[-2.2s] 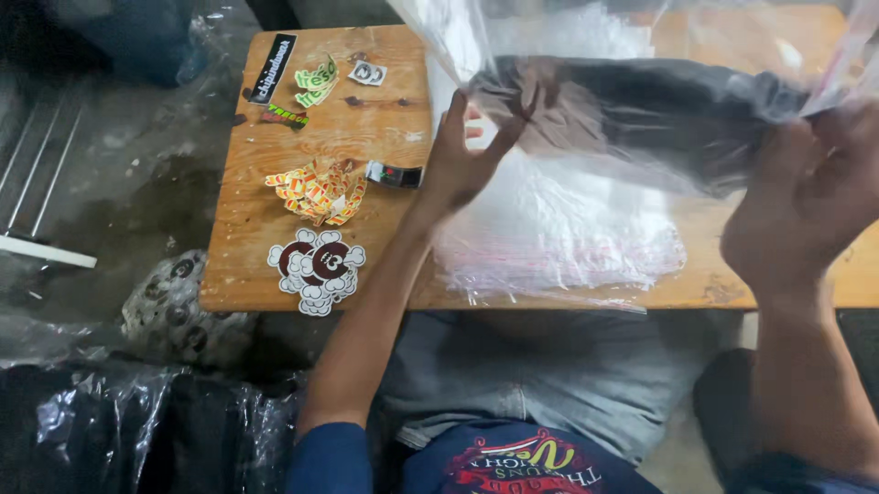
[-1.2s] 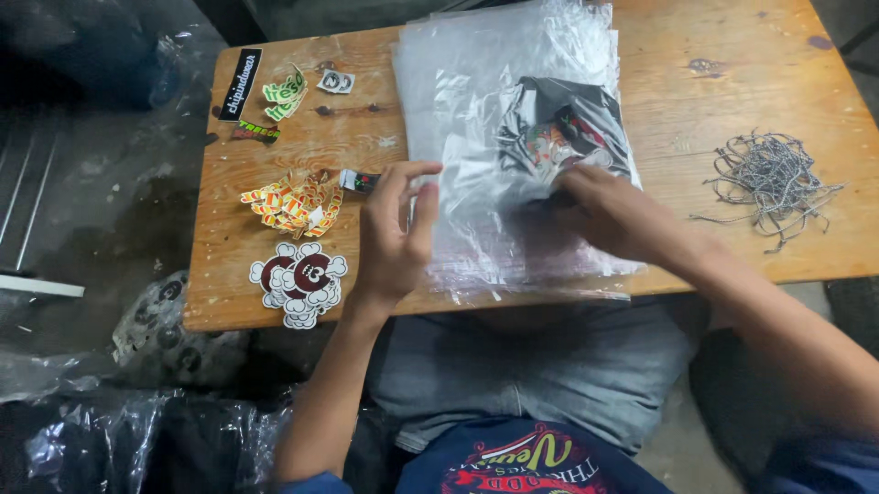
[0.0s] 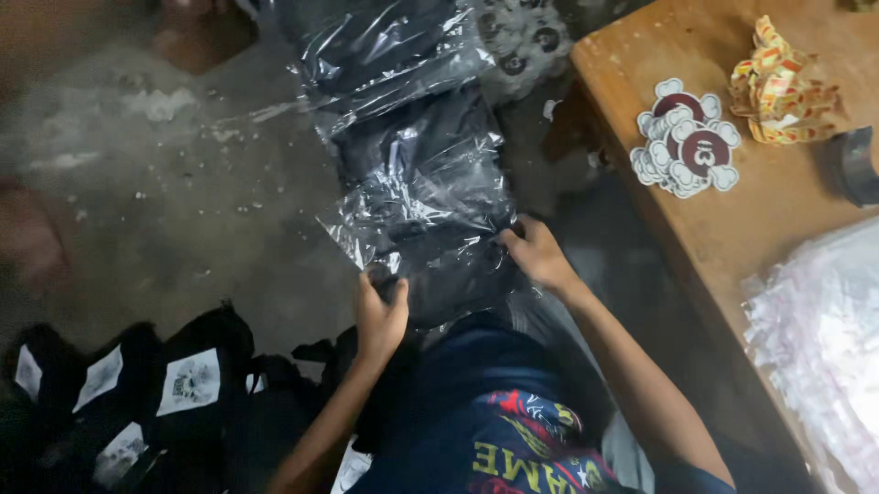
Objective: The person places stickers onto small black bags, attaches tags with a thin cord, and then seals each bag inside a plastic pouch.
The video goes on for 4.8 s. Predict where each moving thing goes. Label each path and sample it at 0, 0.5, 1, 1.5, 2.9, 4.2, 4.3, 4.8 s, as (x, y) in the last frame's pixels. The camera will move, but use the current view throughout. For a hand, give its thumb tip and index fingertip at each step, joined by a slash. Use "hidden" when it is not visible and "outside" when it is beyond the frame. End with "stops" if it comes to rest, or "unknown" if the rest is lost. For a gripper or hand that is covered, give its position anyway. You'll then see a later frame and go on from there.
black bag packed in clear plastic: (437, 254) (434, 236) (448, 234) stops
left hand: (402, 278)/(374, 269) (423, 237)/(375, 237) (433, 229)/(383, 240) (574, 337)/(555, 344) outside outside outside outside/(863, 340)
right hand: (495, 235)/(494, 239) (475, 220)/(498, 186) (479, 217)/(504, 181) (723, 473)/(718, 457) outside outside outside outside

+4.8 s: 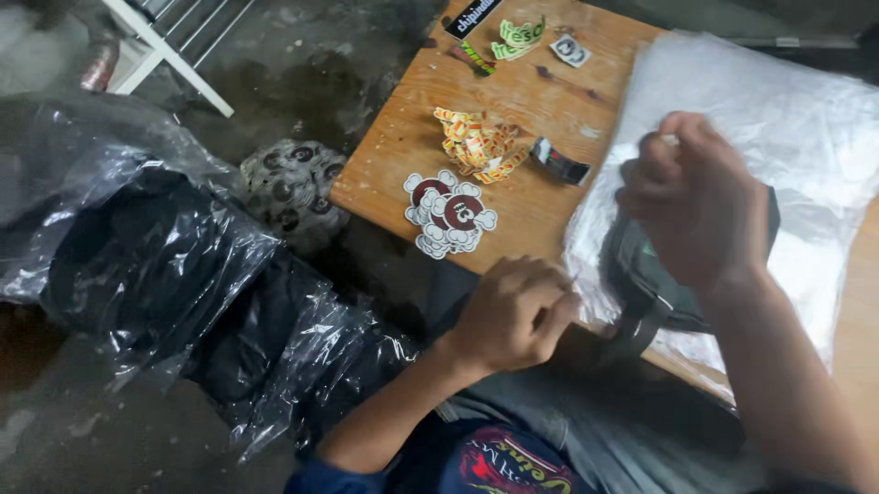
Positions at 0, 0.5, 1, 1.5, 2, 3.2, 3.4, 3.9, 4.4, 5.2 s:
thin grey cord: (584, 272) (641, 246) (694, 223) hidden hidden (806, 209) (799, 212) (868, 249) (684, 305) (684, 303)
brown skull-and-crossbones tag: (463, 213) (469, 211) (640, 223) (734, 172) (717, 196) (734, 208) (728, 210) (768, 238) (708, 297) (711, 301)
left hand: (574, 293)/(568, 294) (423, 259)/(438, 269) (678, 236)/(669, 213) (776, 172)/(771, 170) (772, 189)/(757, 194) (805, 198)/(776, 199) (799, 202)/(780, 202) (819, 234)/(811, 235) (646, 331)/(661, 308) (662, 314)/(660, 320)
right hand: (668, 147)/(664, 149) (483, 222)/(501, 212) (694, 223)/(696, 226) (844, 196)/(831, 173) (787, 201)/(791, 202) (811, 208)/(795, 200) (808, 206)/(793, 202) outside (694, 341)/(691, 338) (700, 347)/(697, 336)

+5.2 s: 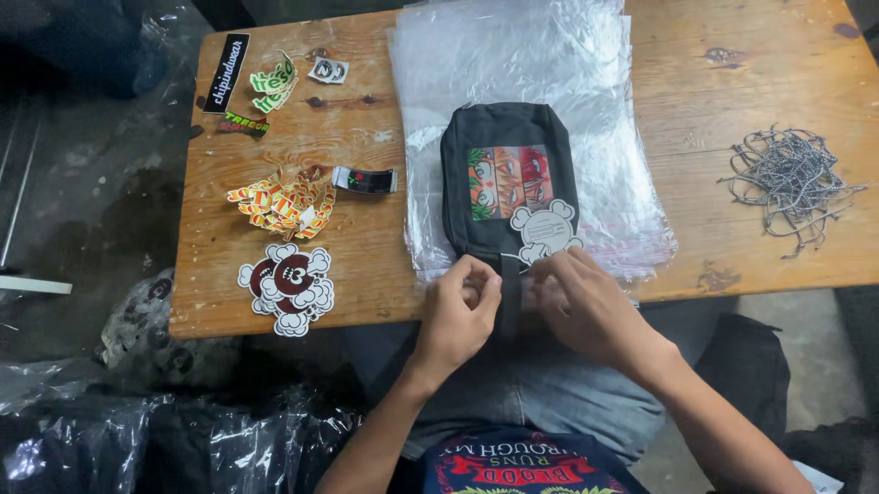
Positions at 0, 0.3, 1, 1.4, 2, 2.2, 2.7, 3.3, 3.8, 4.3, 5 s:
thin grey cord: (508, 258) (500, 268) (518, 307) (508, 267) (513, 259) (513, 257) (514, 261) (517, 263) (514, 267) (513, 255) (510, 269)
brown skull-and-crossbones tag: (545, 232) (541, 259) (531, 337) (525, 329) stops
left hand: (493, 280)/(497, 285) (482, 272)/(488, 279) (494, 279)/(497, 283) (496, 248)/(496, 252) (505, 245)/(494, 238) (511, 249)/(492, 240) (515, 253)/(491, 241) (519, 263)/(511, 248) (507, 253)/(516, 257) (509, 255)/(523, 250) (501, 267)/(507, 277)
right hand: (542, 288)/(534, 280) (578, 302)/(562, 308) (567, 308)/(550, 306) (513, 248)/(520, 226) (515, 238)/(512, 229) (506, 250)/(506, 241) (509, 266)/(502, 254) (520, 244)/(512, 245) (521, 261)/(525, 265) (510, 260)/(511, 255) (516, 281)/(524, 282)

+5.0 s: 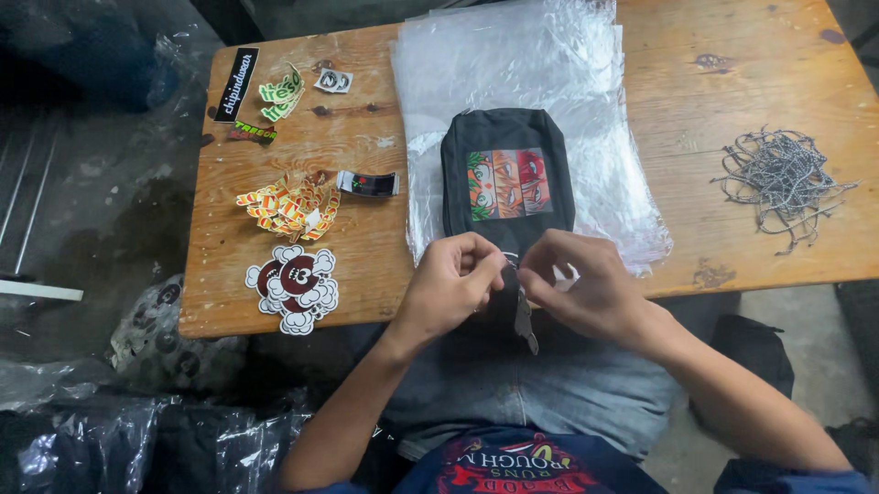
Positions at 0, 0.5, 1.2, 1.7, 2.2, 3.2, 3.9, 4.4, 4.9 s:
black bag with anime print: (507, 184) (507, 184) (507, 184) (507, 184) (507, 184) (507, 184) (507, 184) (507, 189) (560, 170)
thin grey cord: (511, 261) (517, 259) (514, 261) (510, 256) (516, 259) (516, 256) (512, 251) (514, 245) (584, 237)
brown skull-and-crossbones tag: (525, 321) (525, 321) (522, 321) (520, 323) (523, 319) (526, 316) (544, 221) (531, 210) (564, 187)
left hand: (503, 259)/(508, 269) (516, 263)/(523, 263) (509, 256)/(513, 265) (503, 254)/(505, 261) (510, 252)/(516, 262) (500, 244)/(508, 255) (478, 245)/(483, 243) (471, 211)/(441, 193) (524, 197)/(506, 183)
right hand: (517, 272)/(525, 273) (525, 260)/(520, 272) (513, 266)/(514, 261) (514, 256)/(512, 263) (520, 256)/(519, 250) (525, 243)/(527, 241) (580, 231)/(542, 214) (563, 213)/(581, 226) (612, 218)/(618, 194)

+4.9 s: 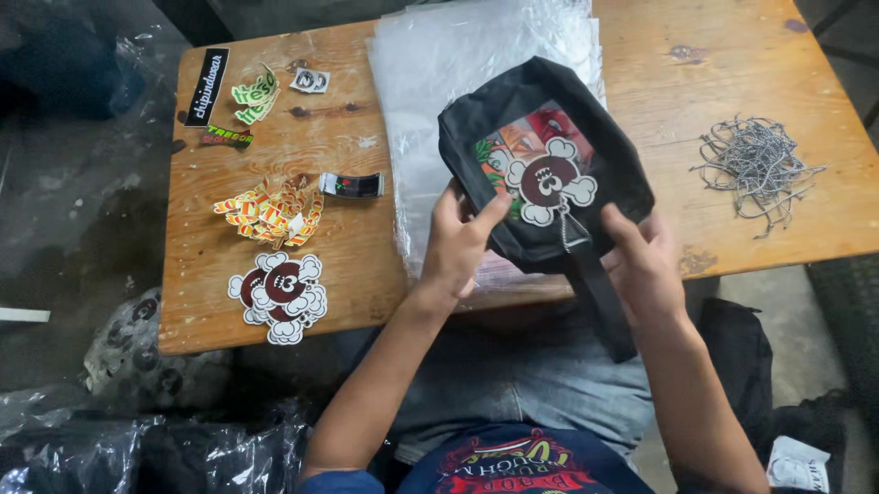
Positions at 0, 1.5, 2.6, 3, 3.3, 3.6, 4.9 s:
black bag with anime print: (545, 165) (657, 276) (554, 153) (556, 123) (556, 117) (532, 125) (532, 125)
thin grey cord: (571, 231) (702, 337) (569, 203) (567, 164) (565, 159) (542, 156) hidden
brown skull-and-crossbones tag: (549, 181) (658, 291) (548, 167) (547, 131) (545, 127) (520, 135) (520, 135)
clear plastic pouch: (488, 123) (520, 148) (542, 157) (542, 149) (525, 148) (522, 144) (502, 152)
left hand: (511, 193)/(492, 179) (496, 208)/(492, 213) (520, 208)/(545, 206) (539, 285)/(518, 212) (453, 276)/(452, 233) (437, 258)/(437, 252) (428, 242)/(433, 209)
right hand: (599, 210)/(603, 186) (712, 321)/(711, 278) (588, 197)/(581, 185) (581, 148)/(552, 151) (562, 150)/(553, 188) (567, 205)/(571, 187) (458, 189)/(453, 174)

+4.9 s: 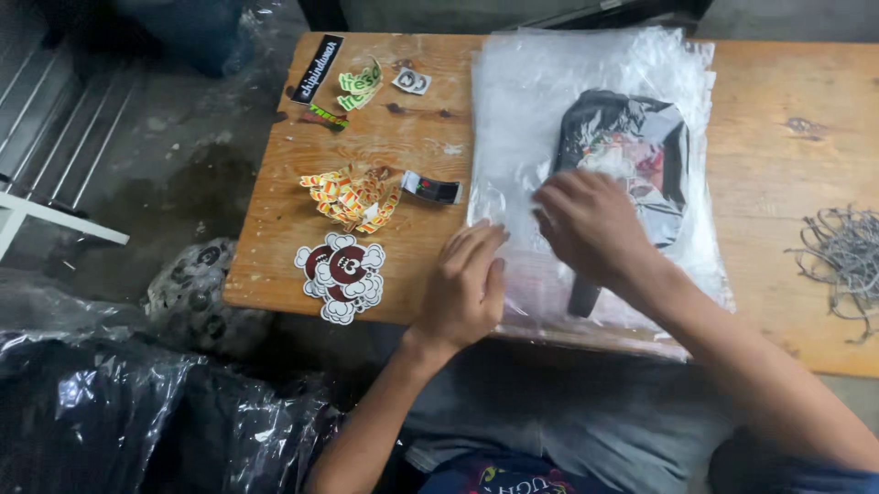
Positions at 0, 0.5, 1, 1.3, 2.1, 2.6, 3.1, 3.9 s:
clear plastic pouch: (593, 189) (593, 189) (593, 189) (602, 189) (624, 180) (611, 178) (602, 194) (604, 186)
black rectangular sticker: (431, 188) (422, 183) (540, 168) (694, 285) (670, 170) (651, 159) stops
left hand: (499, 263)/(512, 232) (436, 281)/(451, 265) (555, 306)/(561, 264) (561, 294)/(578, 269) (617, 246)/(625, 247) (590, 268)/(600, 255) (491, 313)/(521, 273) (496, 285)/(529, 270)
right hand: (539, 217)/(537, 201) (448, 210)/(441, 205) (552, 178)/(543, 165) (697, 282)/(698, 278) (615, 223)/(626, 198) (569, 193)/(641, 155) (651, 378)/(689, 346) (716, 311)/(692, 289)

